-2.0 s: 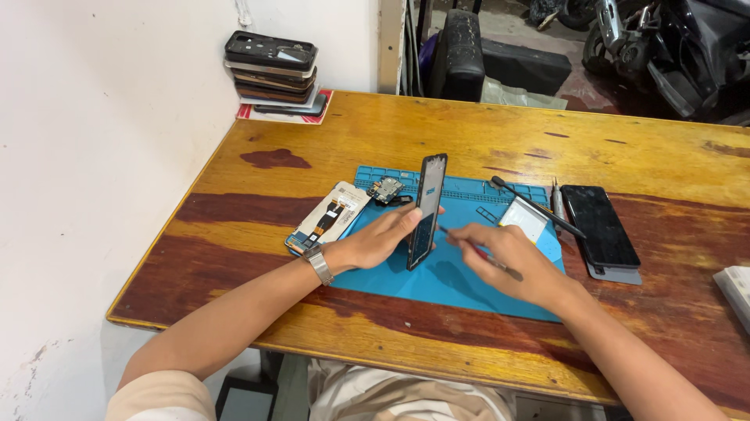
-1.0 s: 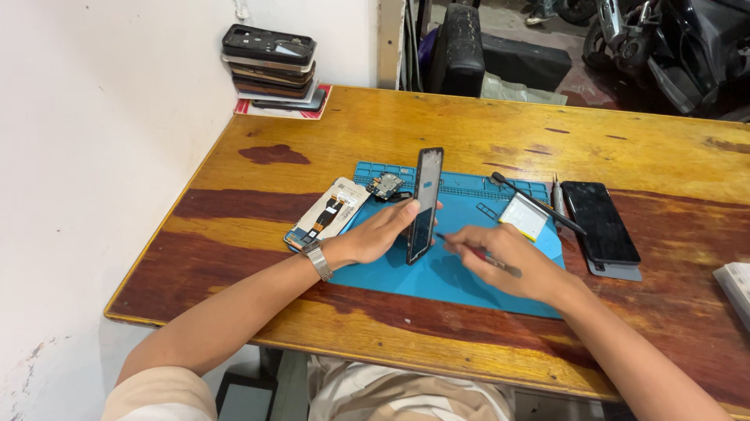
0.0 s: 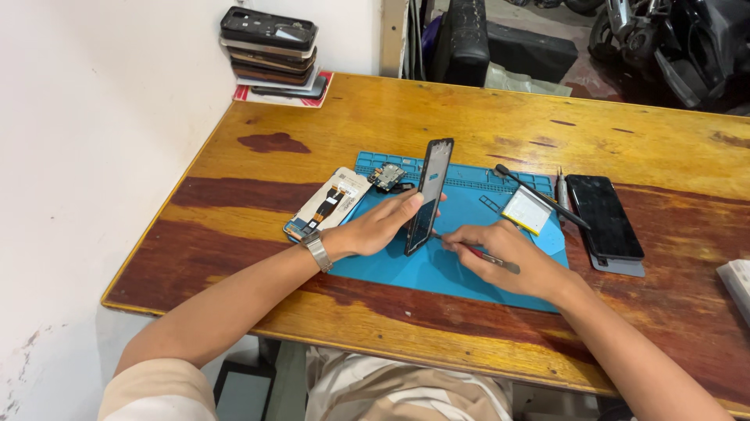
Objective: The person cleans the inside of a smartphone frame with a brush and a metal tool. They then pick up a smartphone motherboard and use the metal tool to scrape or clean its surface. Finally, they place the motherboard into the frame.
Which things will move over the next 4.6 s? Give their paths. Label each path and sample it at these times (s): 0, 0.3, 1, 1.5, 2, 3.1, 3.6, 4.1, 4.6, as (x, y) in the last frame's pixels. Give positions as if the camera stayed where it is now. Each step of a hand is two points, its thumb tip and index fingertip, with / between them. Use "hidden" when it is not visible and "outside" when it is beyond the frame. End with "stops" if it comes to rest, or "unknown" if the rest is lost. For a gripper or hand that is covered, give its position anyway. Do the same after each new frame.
smartphone frame: (429, 195) (425, 191) (441, 252) (441, 252) (441, 252) (441, 252) (446, 246) (448, 234) (450, 242)
red-handled metal scraper tool: (476, 251) (481, 253) (510, 224) (512, 220) (522, 210) (509, 222) (519, 196) (530, 186) (484, 222)
left hand: (418, 198)/(441, 197) (409, 185)/(442, 193) (442, 228)/(443, 207) (438, 222)/(437, 219) (431, 211)/(436, 210) (435, 227)/(427, 230) (429, 297)/(423, 215) (408, 258)/(431, 199) (410, 264)/(425, 197)
right hand: (459, 253)/(446, 241) (463, 254)/(449, 242) (484, 225)/(473, 212) (494, 221)/(482, 213) (509, 208)/(498, 201) (501, 226)/(486, 217) (502, 199)/(497, 184) (507, 190)/(500, 188) (468, 226)/(458, 215)

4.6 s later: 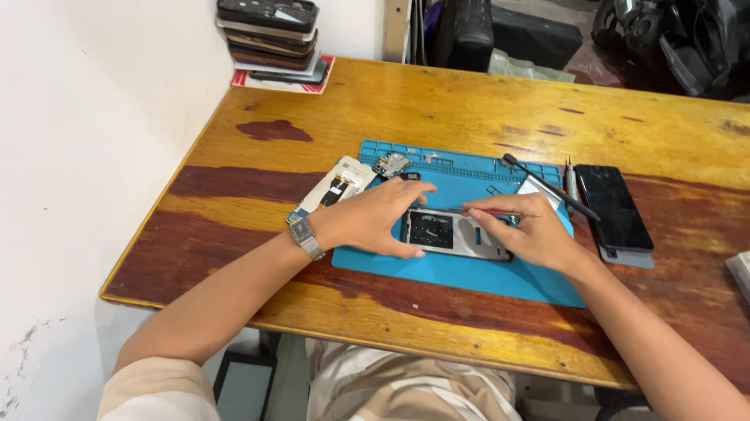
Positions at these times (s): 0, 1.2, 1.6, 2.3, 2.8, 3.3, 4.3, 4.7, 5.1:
red-handled metal scraper tool: (492, 213) (488, 212) (472, 223) (505, 210) (519, 191) (559, 159) (492, 213) (488, 213) (475, 212)
left hand: (417, 257)/(432, 188) (414, 258)/(412, 204) (415, 258)/(414, 208) (415, 259)/(416, 209) (414, 259)/(414, 207) (420, 262)/(421, 201) (418, 263)/(416, 205) stops
right hand: (476, 217)/(465, 206) (474, 218)/(463, 207) (458, 230)/(446, 214) (484, 221)/(472, 215) (503, 190)/(487, 196) (545, 156)/(548, 166) (496, 222)/(468, 205) (495, 221)/(470, 207) (488, 222)/(464, 207)

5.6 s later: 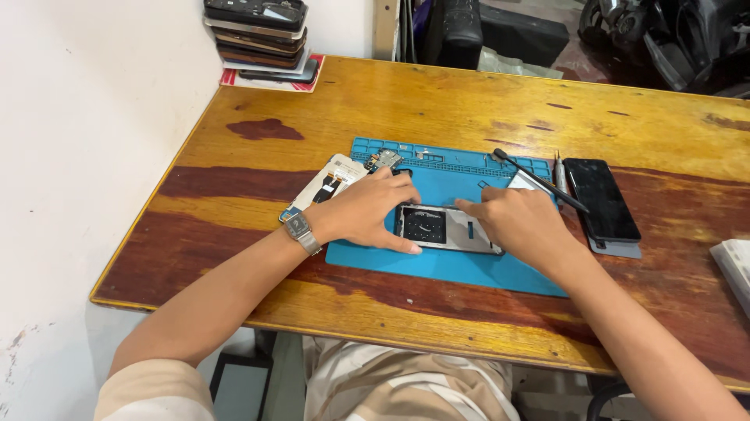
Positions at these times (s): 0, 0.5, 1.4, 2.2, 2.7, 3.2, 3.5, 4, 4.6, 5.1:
red-handled metal scraper tool: (466, 207) (468, 208) (472, 208) (484, 210) (498, 211) (492, 206) (491, 213) (485, 210) (477, 211) (468, 209)
left hand: (414, 256)/(412, 205) (414, 255)/(411, 206) (414, 256)/(412, 205) (413, 255)/(412, 204) (416, 243)/(411, 206) stops
right hand: (484, 217)/(458, 204) (487, 217)/(460, 200) (492, 217)/(473, 203) (501, 217)/(486, 206) (512, 215)/(499, 206) (507, 216)/(491, 203) (506, 220)/(490, 207) (502, 221)/(483, 207) (489, 220)/(474, 206) (482, 219)/(466, 205)

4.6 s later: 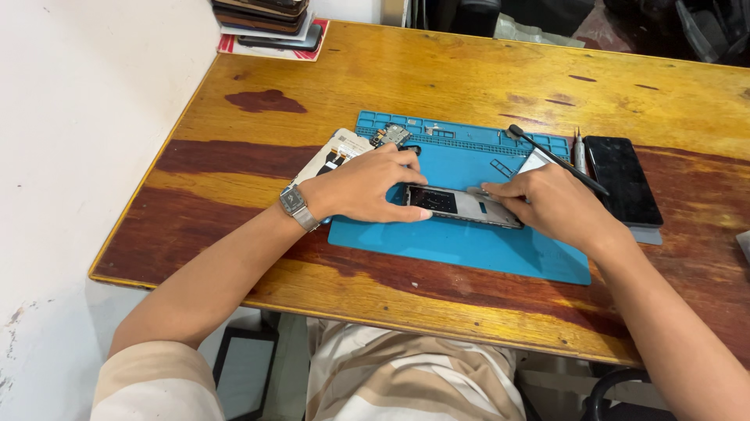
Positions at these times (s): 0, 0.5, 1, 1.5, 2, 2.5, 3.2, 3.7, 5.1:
red-handled metal scraper tool: (487, 193) (479, 191) (471, 191) (466, 191) (478, 192) (501, 198) (489, 199) (456, 197) (443, 194)
left hand: (422, 221)/(417, 185) (422, 224)/(418, 185) (420, 229)/(418, 188) (419, 229)/(419, 186) (421, 227)/(419, 185) (415, 238)/(418, 187) (414, 242)/(419, 187) stops
right hand: (500, 203)/(485, 187) (493, 202)/(477, 186) (484, 200)/(468, 186) (477, 200)/(461, 186) (494, 200)/(479, 184) (510, 201)/(507, 190) (491, 208)/(493, 201) (456, 202)/(457, 198) (444, 200)/(449, 196)

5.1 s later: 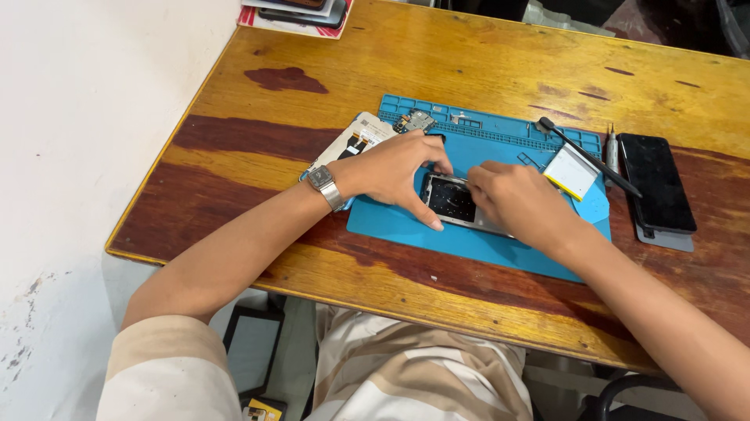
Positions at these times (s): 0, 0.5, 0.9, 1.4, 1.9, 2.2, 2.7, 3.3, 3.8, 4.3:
smartphone frame: (478, 206) (479, 207) (481, 208) (486, 210) (542, 231) (543, 233) (525, 237) (446, 157) stops
red-handled metal scraper tool: (471, 186) (487, 188) (541, 200) (556, 194) (557, 182) (570, 173) (562, 170) (539, 161) (513, 195) (504, 190)
left hand: (435, 231)/(441, 177) (434, 231)/(441, 178) (434, 229)/(444, 178) (438, 242)/(435, 186) (479, 273)/(495, 215) (493, 291)/(523, 236) (510, 237)/(501, 168) (473, 157)/(462, 128) (476, 157)/(466, 156) (478, 166)/(460, 146)
right hand: (473, 192)/(478, 188) (487, 193)/(487, 189) (547, 209)/(545, 200) (564, 204)/(570, 207) (549, 190)/(550, 186) (555, 189)/(563, 172) (545, 181)/(554, 175) (532, 166)/(526, 145) (506, 200)/(494, 185) (505, 204)/(498, 190)

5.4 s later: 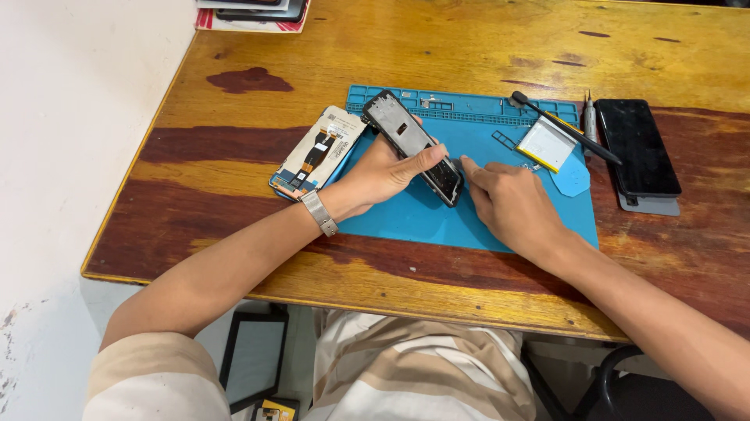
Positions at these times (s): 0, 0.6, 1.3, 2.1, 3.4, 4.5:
smartphone frame: (414, 147) (415, 149) (437, 186) (453, 200) (370, 116) (372, 118)
red-handled metal scraper tool: (464, 166) (460, 160) (461, 164) (512, 119) (582, 129) (588, 156)
black cleaning brush: (567, 129) (567, 129) (567, 129) (567, 129) (555, 119) (543, 208)
left hand: (440, 152)/(431, 137) (443, 168)/(430, 123) (457, 224)/(459, 171) (420, 161)/(494, 185) (318, 71)/(405, 74) (326, 73)/(409, 88)
right hand: (472, 182)/(462, 164) (471, 180)/(460, 150) (470, 180)/(461, 145) (517, 130)/(512, 108) (563, 139)/(579, 125) (575, 225)/(545, 216)

